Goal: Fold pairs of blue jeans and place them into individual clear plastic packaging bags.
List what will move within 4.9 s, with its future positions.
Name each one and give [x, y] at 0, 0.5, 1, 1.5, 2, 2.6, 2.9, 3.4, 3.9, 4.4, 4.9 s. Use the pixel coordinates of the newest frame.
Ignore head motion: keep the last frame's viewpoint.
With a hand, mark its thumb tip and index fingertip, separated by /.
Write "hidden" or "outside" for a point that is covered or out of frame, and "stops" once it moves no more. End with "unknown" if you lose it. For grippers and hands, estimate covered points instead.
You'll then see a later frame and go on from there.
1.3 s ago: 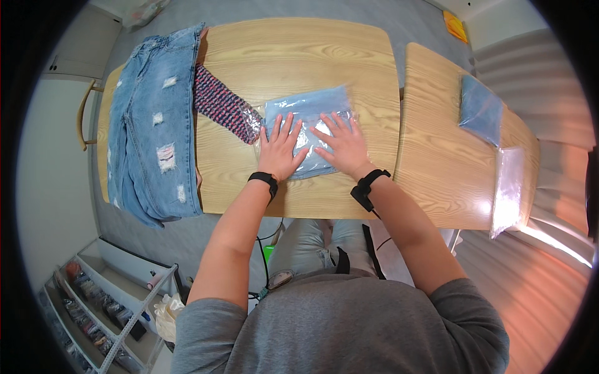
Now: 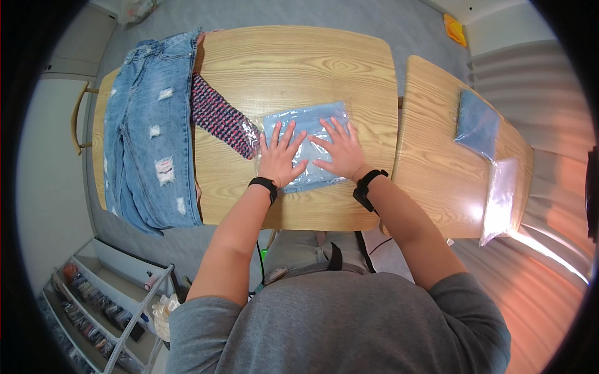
folded blue jeans in clear plastic bag: [307, 147] [307, 147] [308, 143] [307, 154] [286, 147] [290, 131] [317, 164] [317, 166] [317, 171] stops
right hand: [316, 160]/[311, 138] [344, 168]/[344, 155] [354, 159]/[357, 144] [371, 171]/[357, 149] [338, 144]/[336, 132] [342, 137]/[346, 130] [363, 156]/[366, 160] [354, 174]/[362, 168] [325, 183]/[323, 164] [319, 179]/[317, 157] [320, 179]/[320, 155]

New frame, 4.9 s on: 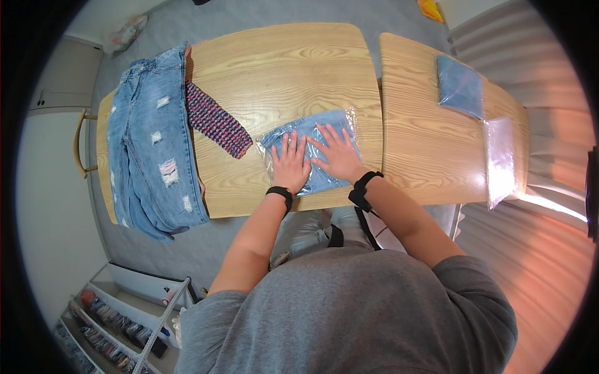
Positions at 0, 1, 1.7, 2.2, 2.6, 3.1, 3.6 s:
folded blue jeans in clear plastic bag: [310, 152] [317, 154] [460, 116] [452, 83] stops
left hand: [307, 162]/[303, 137] [286, 172]/[277, 164] [442, 119]/[435, 104] [435, 82]/[425, 72] [459, 86]/[466, 73] [454, 90]/[456, 75] [459, 86]/[462, 72]
right hand: [315, 160]/[310, 138] [346, 153]/[348, 145] [476, 128]/[485, 122] [472, 96]/[477, 94] [465, 88]/[469, 77] [459, 89]/[462, 77] [459, 90]/[462, 76]

